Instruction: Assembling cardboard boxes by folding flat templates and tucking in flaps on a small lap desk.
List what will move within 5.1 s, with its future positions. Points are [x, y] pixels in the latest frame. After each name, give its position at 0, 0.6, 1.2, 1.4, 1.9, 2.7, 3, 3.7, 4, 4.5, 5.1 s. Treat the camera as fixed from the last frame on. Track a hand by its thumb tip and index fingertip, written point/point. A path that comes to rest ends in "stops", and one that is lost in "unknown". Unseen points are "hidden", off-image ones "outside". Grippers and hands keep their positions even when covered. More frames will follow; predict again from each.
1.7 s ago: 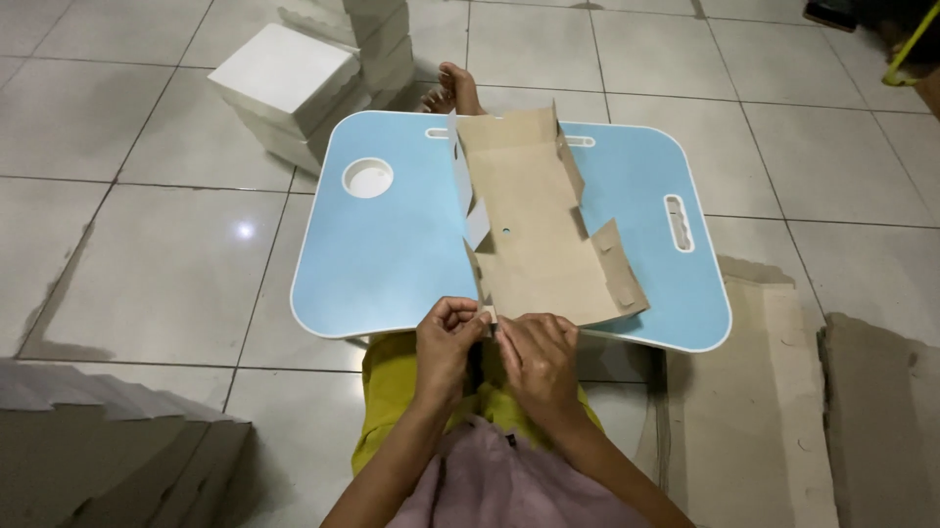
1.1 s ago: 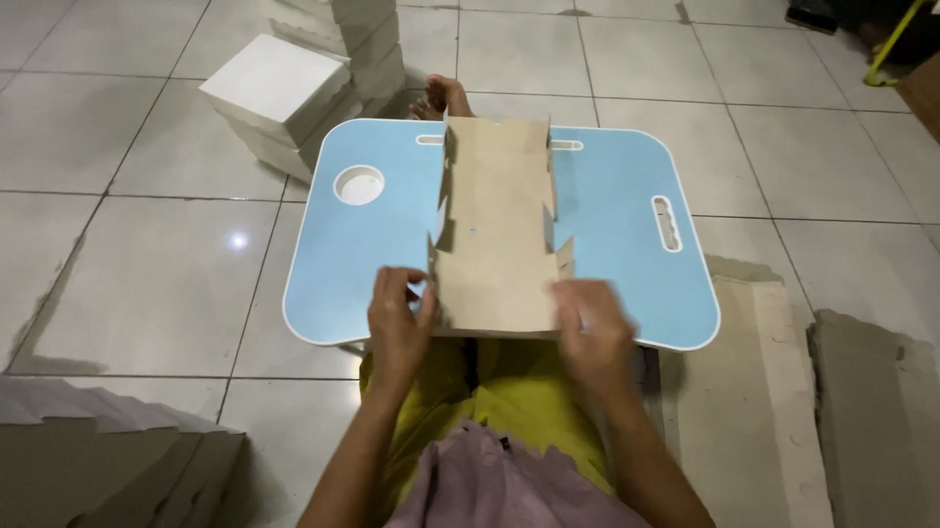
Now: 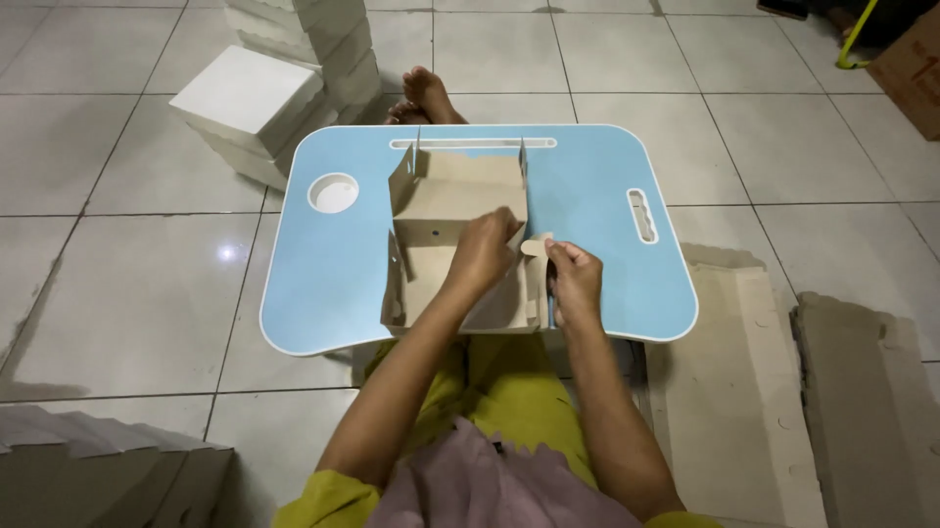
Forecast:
white cardboard box with brown interior: [460, 238] [459, 241] [461, 242] [460, 241] [464, 244] [473, 253] [464, 252] [485, 255] stops
left hand: [500, 248]/[510, 237] [510, 257]/[513, 246] [514, 258]/[518, 246] [512, 258]/[517, 244] [520, 264]/[525, 252] [350, 278]/[349, 263] [398, 271]/[377, 258] [415, 294]/[408, 266] [433, 289]/[415, 268] [438, 284]/[417, 265] [414, 268]/[411, 253]
right hand: [550, 249]/[542, 246] [546, 251]/[538, 253] [537, 250]/[534, 259] [540, 248]/[540, 252] [531, 250]/[535, 253] [546, 242]/[545, 231] [422, 257]/[422, 249] [450, 288]/[442, 268] [451, 293]/[443, 269] [450, 295]/[440, 275] [434, 304]/[424, 278]

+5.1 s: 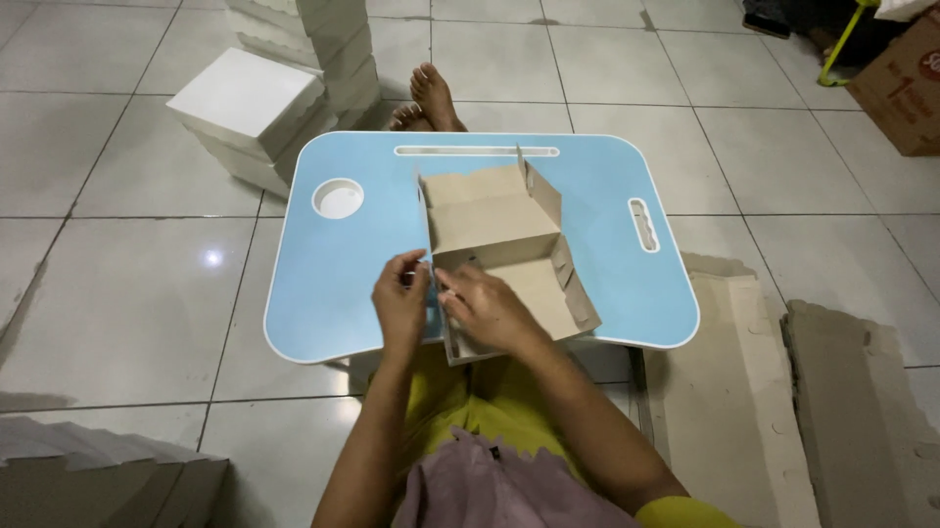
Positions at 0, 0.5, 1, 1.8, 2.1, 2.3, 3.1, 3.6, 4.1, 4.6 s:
white cardboard box with brown interior: [499, 254] [487, 255] [492, 246] [494, 235] [488, 236] [489, 239] [466, 241] [463, 229] stops
left hand: [425, 266]/[422, 252] [391, 220]/[391, 225] [431, 220]/[419, 209] [421, 214]/[423, 205] [409, 229]/[409, 208] [567, 279]/[532, 238] [516, 248]/[528, 235] [522, 237]/[526, 225] [534, 235]/[542, 226] [538, 248]/[543, 231]
right hand: [448, 301]/[438, 275] [586, 186]/[578, 194] [543, 196]/[542, 187] [530, 208]/[570, 160] [529, 224]/[584, 165] [528, 242]/[582, 189] [545, 246]/[549, 226] [543, 236]/[539, 227] [546, 234]/[548, 229] [535, 245]/[541, 237]

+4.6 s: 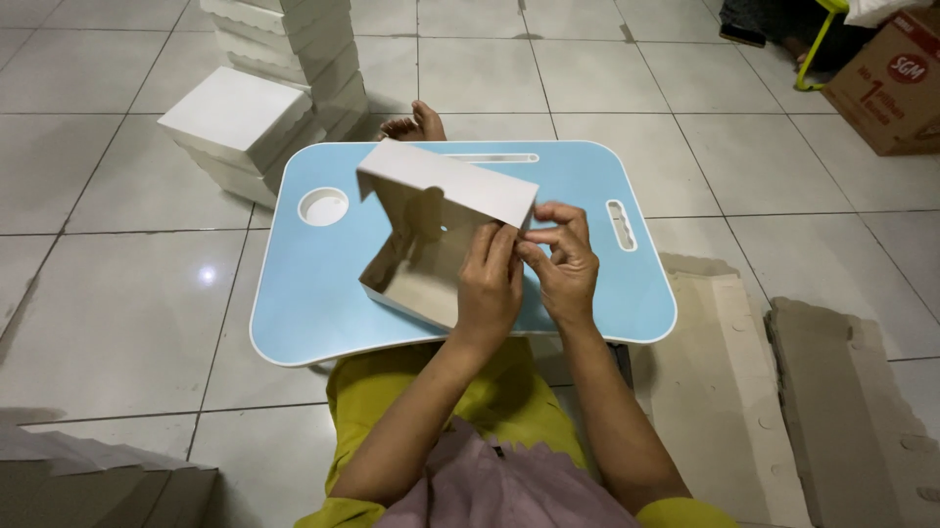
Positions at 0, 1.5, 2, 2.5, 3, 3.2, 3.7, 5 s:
white cardboard box with brown interior: [448, 232] [512, 243] [505, 245] [529, 237] [527, 235] [527, 237] [524, 238] [499, 246]
left hand: [520, 245]/[523, 228] [466, 250]/[436, 195] [435, 264]/[450, 226] [454, 236]/[455, 219] [456, 235]/[455, 227] [458, 237]/[458, 228] [456, 237]/[453, 231] [420, 220]/[386, 179]
right hand: [516, 241]/[521, 234] [436, 264]/[480, 211] [483, 206]/[502, 231] [469, 230]/[481, 229] [463, 258]/[470, 242] [483, 250]/[476, 238] [469, 248]/[467, 240] [615, 246]/[625, 234]

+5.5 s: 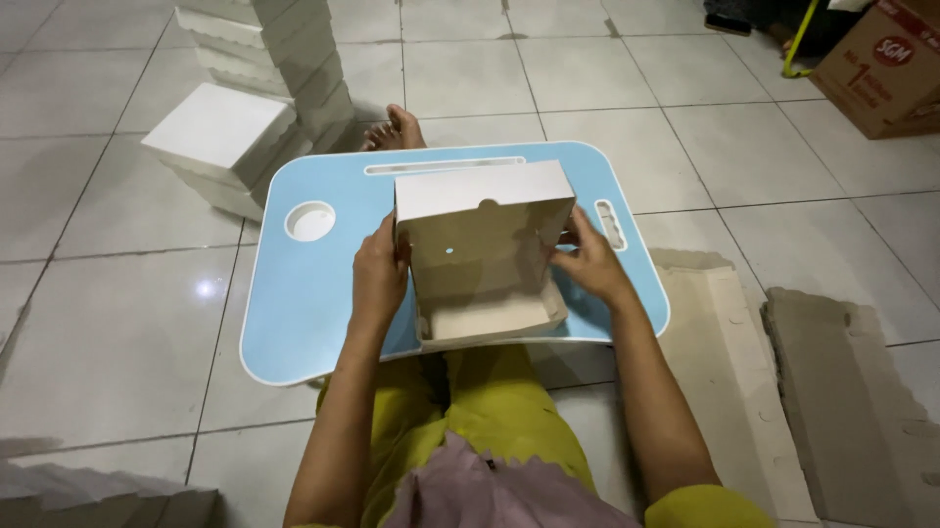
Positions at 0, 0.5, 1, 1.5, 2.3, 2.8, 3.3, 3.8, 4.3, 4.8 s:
white cardboard box with brown interior: [483, 249] [474, 255] [470, 249] [472, 266] [476, 281] [465, 281] [466, 276] [467, 275] [464, 278] [472, 280]
left hand: [401, 247]/[400, 210] [388, 247]/[397, 230] [386, 248]/[395, 230] [384, 252]/[390, 229] [350, 265]/[338, 220] [457, 311]/[444, 276] [456, 313]/[437, 276] [459, 322]/[404, 265] [547, 282]/[517, 225] [421, 256]/[406, 223]
right hand: [549, 258]/[566, 197] [546, 239]/[534, 230] [534, 232]/[535, 214] [532, 245]/[533, 213] [566, 246]/[565, 203] [513, 292]/[512, 258] [501, 296]/[496, 273] [437, 282]/[439, 244] [496, 262]/[490, 222] [499, 250]/[493, 216]

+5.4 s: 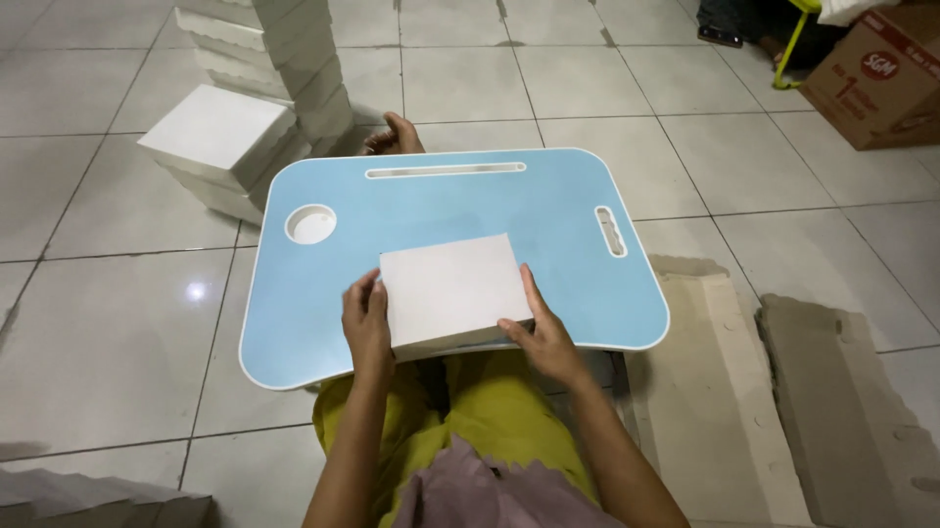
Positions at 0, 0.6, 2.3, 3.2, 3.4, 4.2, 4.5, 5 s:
white cardboard box with brown interior: [454, 293] [487, 250] [136, 219] hidden hidden hidden hidden hidden
flat cardboard box template: [703, 396] [703, 396] [703, 396] [703, 396] [703, 396] [589, 258] [589, 265] [565, 254]
left hand: [378, 286]/[378, 272] [453, 293]/[405, 246] [75, 357]/[35, 354] [333, 306]/[301, 283] [376, 275]/[347, 247] [473, 240]/[446, 204] [474, 245]/[449, 210] [471, 269]/[449, 236]
right hand: [499, 321]/[524, 265] [548, 291]/[575, 235] [288, 243]/[274, 165] [351, 309]/[346, 272] [411, 269]/[406, 227] [530, 297]/[537, 264] [547, 281]/[546, 282] [594, 223]/[591, 237]

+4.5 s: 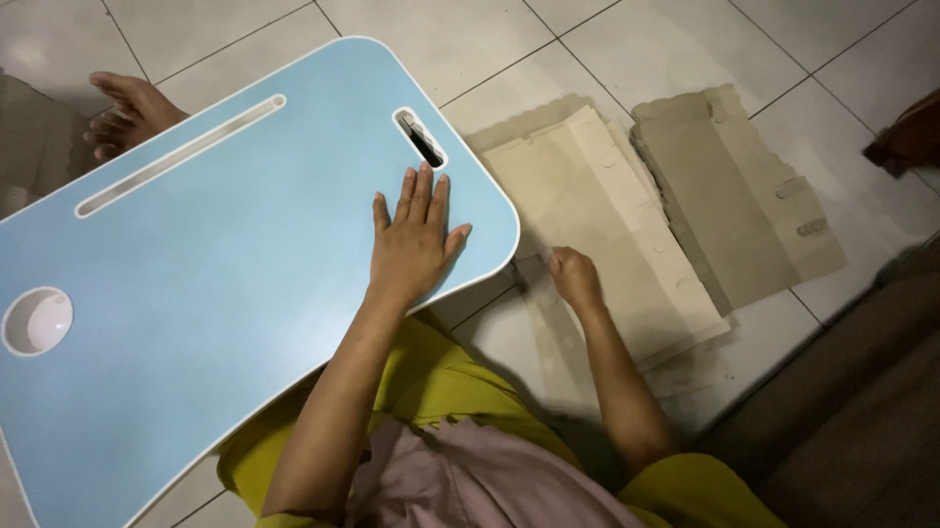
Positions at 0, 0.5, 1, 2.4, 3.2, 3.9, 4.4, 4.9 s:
flat cardboard box template: [599, 246] [571, 237] [444, 253] [449, 252] [463, 253] [468, 264] [470, 319] [468, 293]
left hand: [467, 222]/[442, 180] [464, 248]/[443, 209] [333, 246]/[345, 231] [417, 301]/[426, 272] [443, 353]/[430, 298] [394, 342]/[413, 315] [373, 257]/[374, 225] [424, 273]/[413, 232]
right hand: [553, 260]/[552, 260] [609, 200]/[604, 216] [352, 231]/[349, 237] [554, 283]/[551, 272] [512, 355]/[545, 292] [584, 336]/[566, 305] [607, 226]/[600, 233] [573, 238]/[589, 221]

